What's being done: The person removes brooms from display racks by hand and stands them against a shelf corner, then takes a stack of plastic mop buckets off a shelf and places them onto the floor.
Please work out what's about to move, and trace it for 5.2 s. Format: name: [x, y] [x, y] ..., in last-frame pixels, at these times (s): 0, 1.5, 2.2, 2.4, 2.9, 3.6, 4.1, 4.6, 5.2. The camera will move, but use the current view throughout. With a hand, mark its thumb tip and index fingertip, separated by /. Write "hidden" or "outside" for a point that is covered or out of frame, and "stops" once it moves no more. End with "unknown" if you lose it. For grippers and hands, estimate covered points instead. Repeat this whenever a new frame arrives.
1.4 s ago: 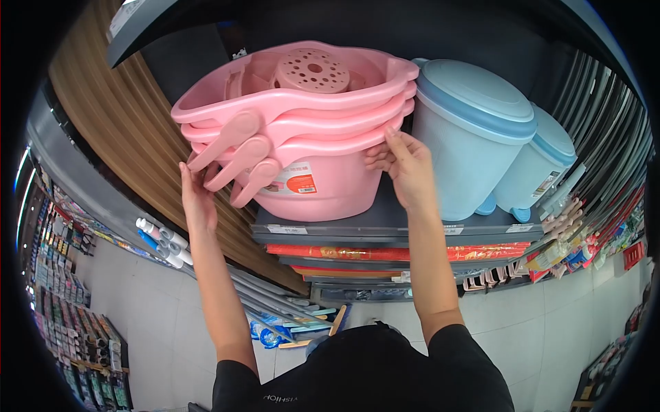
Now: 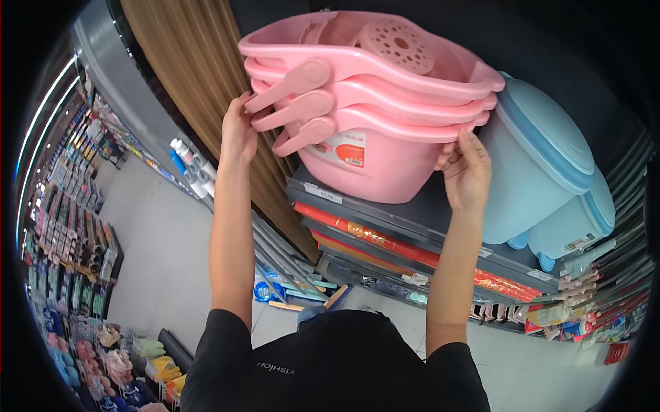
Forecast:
stack of pink mop buckets: [371, 108] [358, 94] [353, 93] [351, 92] [348, 96] [349, 92] [349, 102] [364, 103] [361, 101]
left hand: [245, 94]/[256, 90] [240, 27]/[259, 45] [247, 32]/[257, 39] [243, 30]/[255, 35] [241, 38]/[256, 44] [236, 29]/[253, 35] [240, 36]/[258, 41] [234, 107]/[260, 108] [223, 104]/[254, 91]
right hand: [467, 132]/[457, 137] [488, 117]/[466, 126] [499, 90]/[477, 91] [492, 79]/[475, 81] [485, 77]/[467, 83] [489, 63]/[466, 70] [487, 93]/[467, 108] [489, 129]/[467, 129] [488, 120]/[464, 116]

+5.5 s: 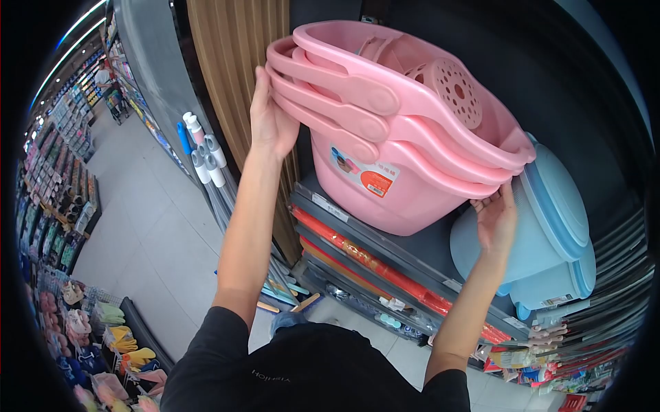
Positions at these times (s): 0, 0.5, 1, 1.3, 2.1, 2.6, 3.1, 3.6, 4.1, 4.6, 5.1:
stack of pink mop buckets: [402, 129] [407, 134] [409, 130] [401, 125] [338, 197] [272, 411] outside [345, 383] [338, 355] [337, 336] [335, 333]
left hand: [255, 71]/[294, 61] [252, 61]/[297, 51] [269, 25]/[307, 30] [256, 25]/[295, 26] [119, 38]/[185, 9] unknown
right hand: [512, 180]/[494, 169] [516, 184]/[498, 160] [509, 170]/[500, 165] [509, 159]/[506, 160] [581, 286]/[573, 276] outside outside outside [385, 377]/[382, 372] [375, 353]/[373, 350] [372, 353]/[369, 351]

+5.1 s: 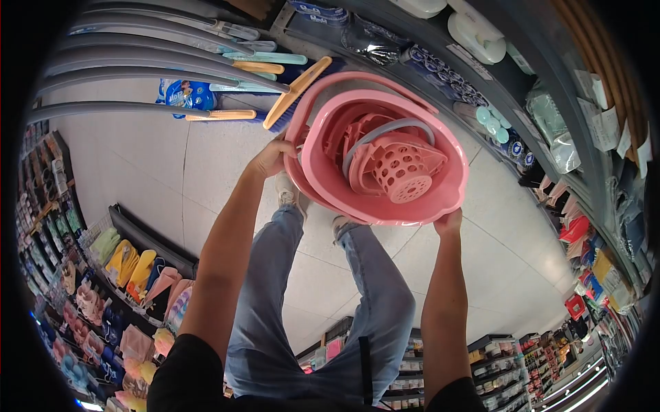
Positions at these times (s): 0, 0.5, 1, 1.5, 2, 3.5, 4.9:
stack of pink mop buckets: [375, 150] [393, 151] stops
left hand: [295, 153]/[312, 128] [289, 224]/[290, 222] [280, 323]/[290, 310] [287, 381]/[296, 368] [210, 336]/[213, 328] [323, 391]/[324, 381] [296, 328]/[304, 316]
right hand: [454, 196]/[446, 188] [383, 264]/[383, 264] [384, 364]/[383, 350] [389, 351]/[385, 349] [374, 393]/[374, 386] [432, 363]/[428, 358] [425, 380]/[422, 373]

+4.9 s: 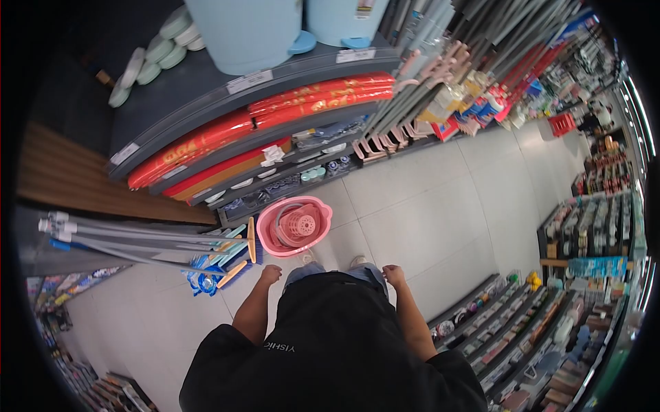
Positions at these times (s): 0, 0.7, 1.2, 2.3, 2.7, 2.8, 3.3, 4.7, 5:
left hand: [280, 273]/[282, 270] [337, 269]/[335, 266] [380, 249]/[378, 248] [434, 204]/[432, 201] [440, 187]/[438, 189] [443, 185]/[440, 188] [477, 175]/[474, 176] [512, 127]/[509, 128] [504, 135]/[502, 136]
right hand: [383, 268]/[383, 269] [423, 276]/[420, 277] [447, 279]/[444, 280] [488, 239]/[485, 241] [495, 234]/[491, 237] [492, 240]/[488, 242] [509, 228]/[505, 230] [537, 182]/[534, 184] [535, 181]/[533, 183]

